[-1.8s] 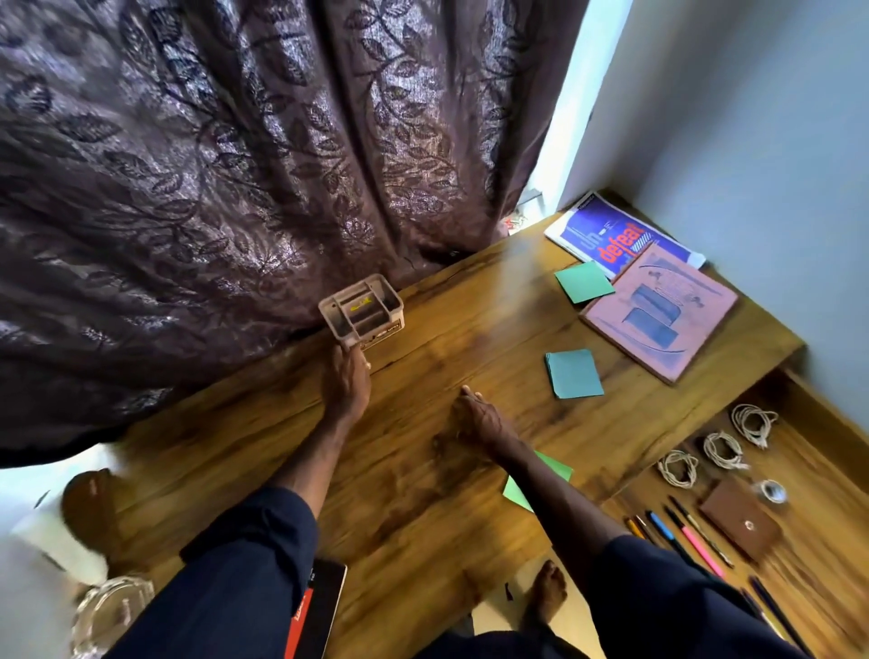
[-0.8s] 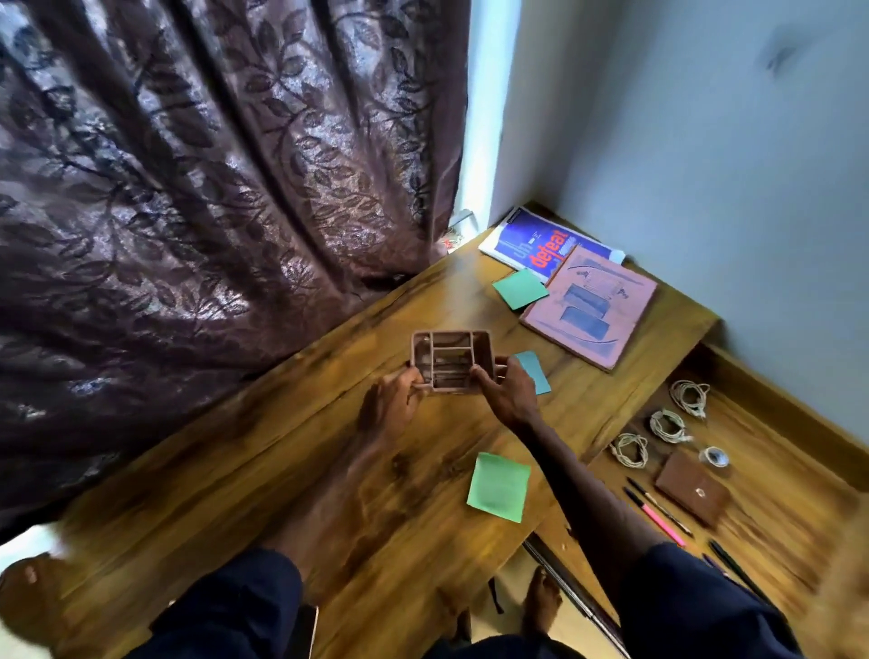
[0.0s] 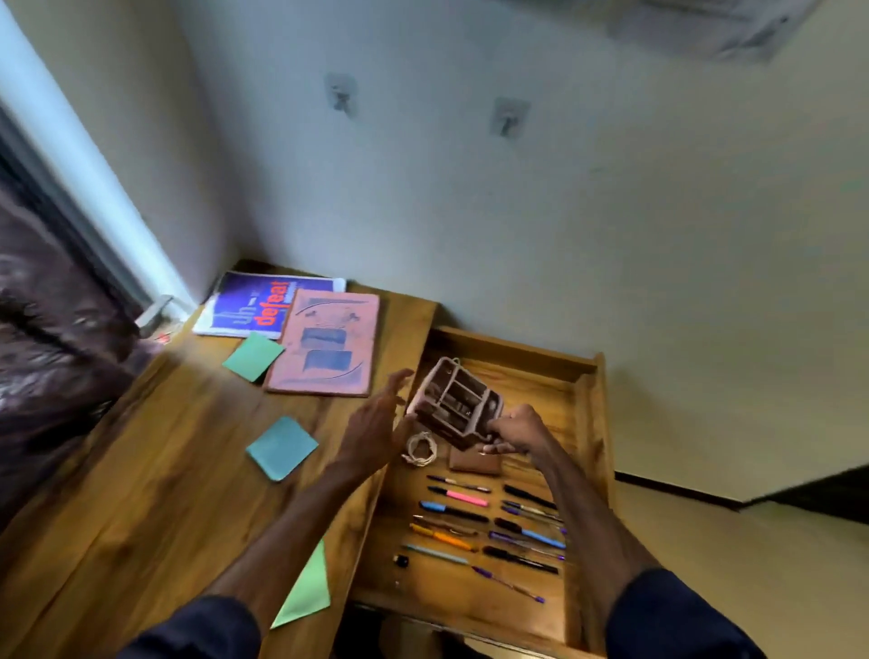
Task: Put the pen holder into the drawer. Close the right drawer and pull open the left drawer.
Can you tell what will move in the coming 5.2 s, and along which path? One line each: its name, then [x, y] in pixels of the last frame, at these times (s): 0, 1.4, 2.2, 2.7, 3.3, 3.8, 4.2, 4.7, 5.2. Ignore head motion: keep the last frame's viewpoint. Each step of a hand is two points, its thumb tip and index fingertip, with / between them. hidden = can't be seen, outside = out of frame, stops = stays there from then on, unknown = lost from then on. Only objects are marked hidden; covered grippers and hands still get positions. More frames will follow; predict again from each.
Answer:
clear compartmented pen holder: [455, 402] [540, 393] [540, 393] [540, 393] [540, 393] [540, 393] [540, 393] hidden hidden
wooden drawer with pens and cables: [482, 489] [482, 489] [482, 489] [482, 489] [482, 489] [495, 468] [445, 455] [403, 442] [399, 425]
left hand: [418, 417]/[412, 376] [474, 439]/[480, 433] [515, 529]/[517, 529] [598, 565]/[599, 563] [652, 487]/[664, 507] [585, 491]/[597, 507] [490, 473]/[506, 489] [410, 453]/[411, 463] [396, 452]/[390, 445]
right hand: [487, 433]/[487, 437] [563, 417]/[563, 423] [571, 523]/[573, 537] [630, 546]/[624, 553] [657, 487]/[650, 492] [594, 440]/[579, 451] [507, 421]/[502, 432] [417, 385]/[424, 415] [385, 375]/[392, 399]

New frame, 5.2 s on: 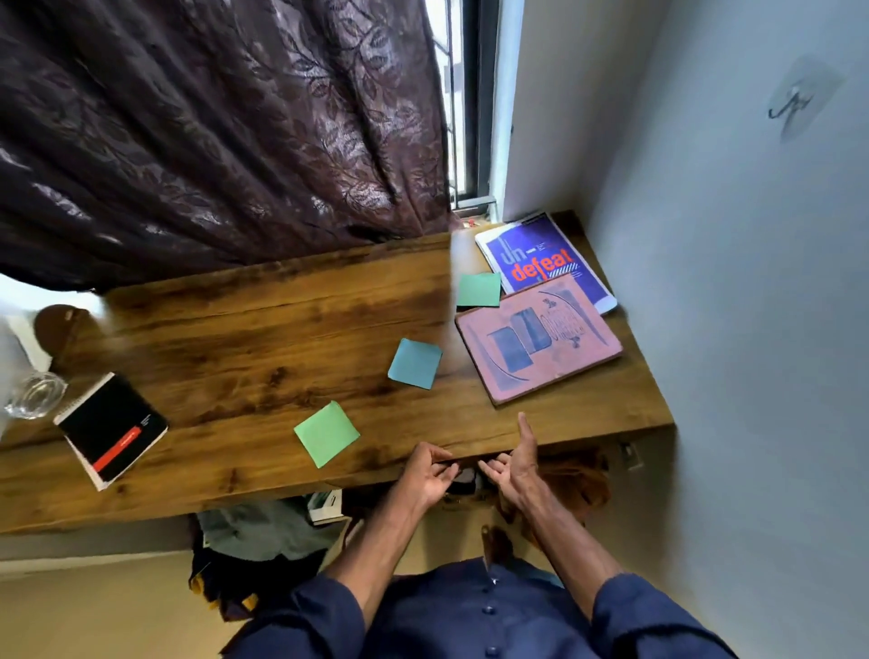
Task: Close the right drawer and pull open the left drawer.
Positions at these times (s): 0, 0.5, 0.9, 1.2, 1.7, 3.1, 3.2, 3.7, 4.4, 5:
wide wooden drawer: hidden hidden hidden [142, 521] [142, 521] [156, 532] [126, 539] [125, 564] outside outside
left hand: [448, 465]/[450, 456] [447, 476]/[450, 465] [408, 500]/[405, 476] [322, 514]/[322, 493] [130, 566]/[139, 569] [141, 560]/[168, 571] [138, 583]/[145, 572] [142, 581]/[159, 571] outside outside
right hand: [517, 412]/[514, 434] [512, 419]/[515, 441] [479, 448]/[476, 460] [418, 469]/[414, 470] [237, 544]/[235, 556] [218, 554]/[207, 562] [163, 564]/[156, 576] [175, 579]/[187, 572] outside outside

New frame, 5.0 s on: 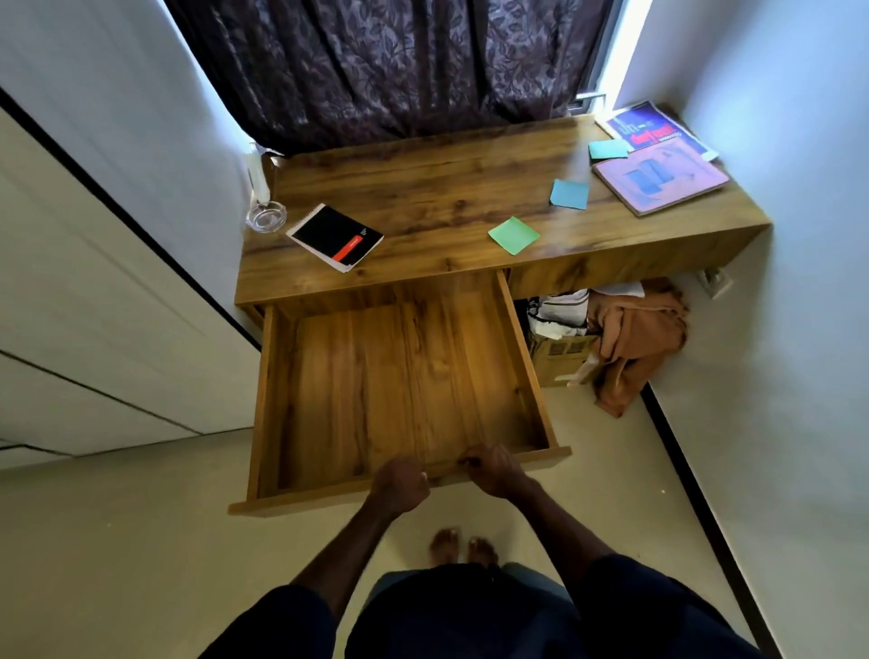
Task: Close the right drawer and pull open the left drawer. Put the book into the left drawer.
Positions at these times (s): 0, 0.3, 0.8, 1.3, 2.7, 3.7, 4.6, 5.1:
wide wooden drawer: [396, 387] [393, 399] [335, 391] stops
pink book: [659, 175] [659, 175] [659, 175] [659, 175] [659, 175] [659, 184] [636, 167] [632, 217]
left hand: [422, 472]/[417, 470] [490, 448]/[478, 456] [625, 390]/[629, 391] [681, 339]/[679, 343] [647, 165]/[638, 157] [644, 169]/[614, 158] [622, 150]/[618, 158] [601, 213]/[602, 221]
right hand: [466, 462]/[466, 465] [504, 443]/[497, 445] [651, 383]/[637, 382] [698, 327]/[689, 324] [671, 178]/[663, 176] [654, 189]/[649, 188] [672, 163]/[672, 164] [684, 212]/[679, 200]

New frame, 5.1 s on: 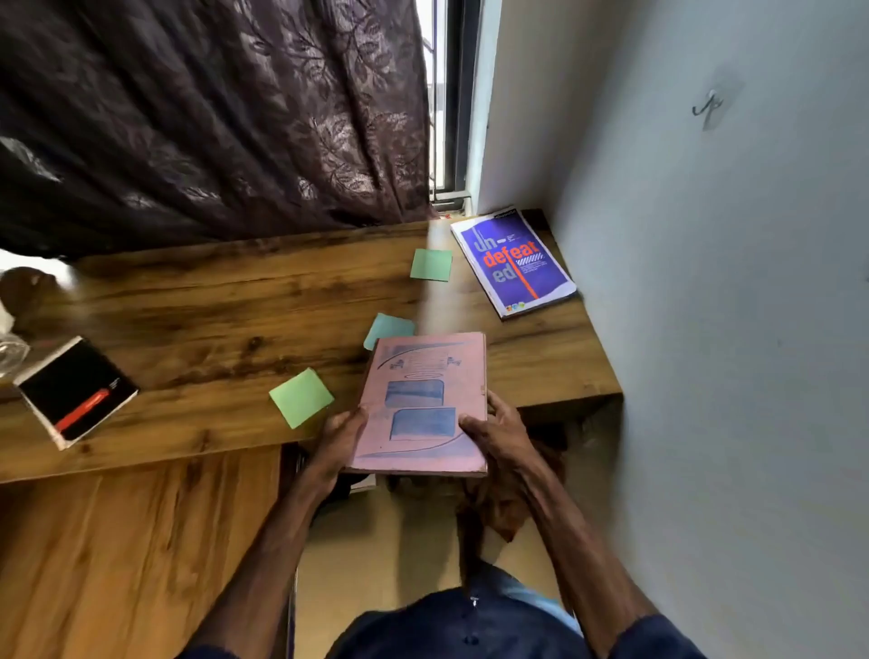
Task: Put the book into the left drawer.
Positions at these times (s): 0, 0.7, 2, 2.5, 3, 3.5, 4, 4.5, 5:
pink book: [422, 404] [386, 571] [88, 578] [113, 554] [95, 555] [94, 552] [75, 533] stops
left hand: [368, 410]/[376, 414] [303, 624]/[315, 618] outside outside outside outside [146, 640]/[160, 626] outside [457, 554]/[463, 559]
right hand: [462, 426]/[468, 398] outside/[434, 652] [25, 651]/[43, 654] outside/[71, 645] outside/[66, 616] outside/[43, 623] outside/[171, 643] outside [488, 590]/[496, 567]

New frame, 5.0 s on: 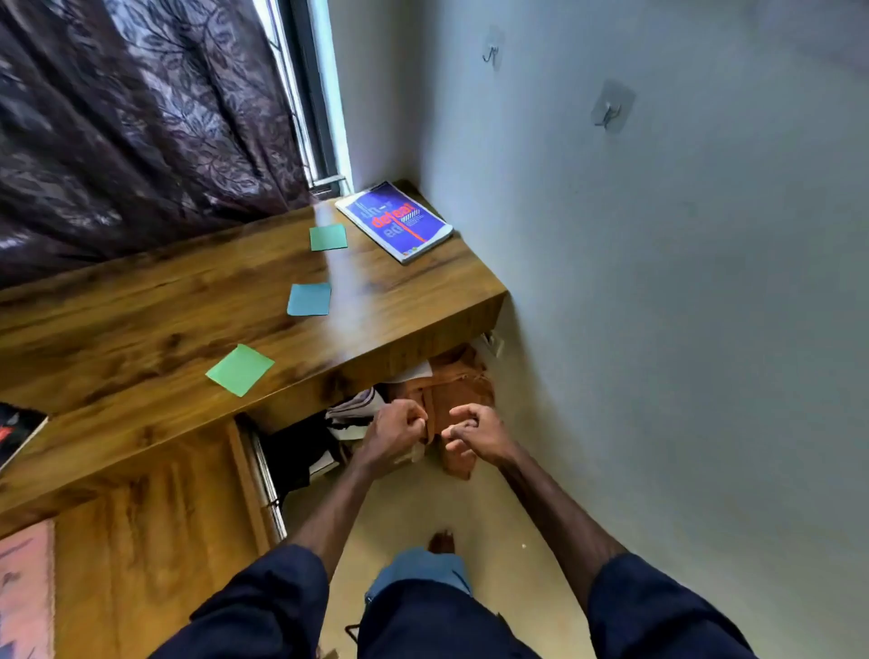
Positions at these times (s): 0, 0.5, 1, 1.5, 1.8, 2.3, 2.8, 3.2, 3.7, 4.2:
purple "undefeated" book: [394, 220] [394, 220] [396, 231] [396, 245] [395, 257] [396, 267] [382, 307] [388, 403] [404, 497] [358, 593]
left hand: [420, 424]/[426, 427] [390, 302]/[392, 302] [371, 291]/[367, 271] [386, 276]/[368, 252] [387, 254]/[367, 258] [386, 256]/[383, 259] [355, 299]/[357, 296] [359, 432]/[355, 429] [376, 526]/[357, 508] outside/[298, 631]
right hand: [451, 434]/[452, 420] [419, 295]/[419, 287] [413, 244]/[428, 231] [405, 246]/[426, 220] [402, 261]/[426, 235] [408, 274]/[427, 255] [413, 299]/[412, 309] [418, 418]/[422, 398] [456, 552]/[459, 515] outside/[423, 644]

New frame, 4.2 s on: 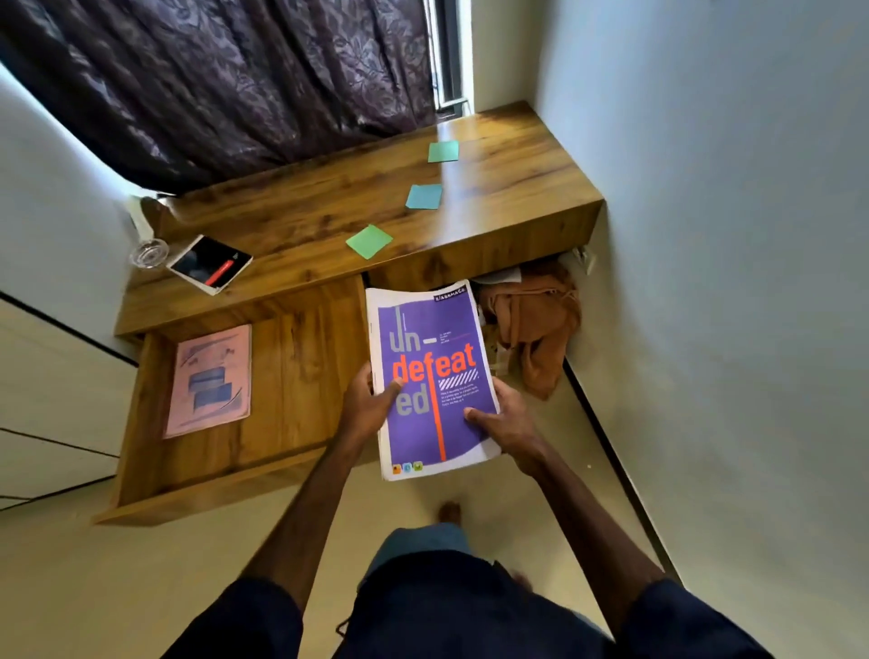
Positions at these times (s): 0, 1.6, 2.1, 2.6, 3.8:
purple "undefeated" book: [432, 380] [287, 361] stops
left hand: [402, 380]/[391, 367] [263, 412]/[252, 396] [257, 413]/[250, 402] [282, 405]/[278, 392] [325, 403]/[311, 399]
right hand: [466, 413]/[468, 388] [268, 393]/[300, 386] [267, 400]/[301, 387] [258, 381]/[298, 368] [308, 402]/[333, 368]

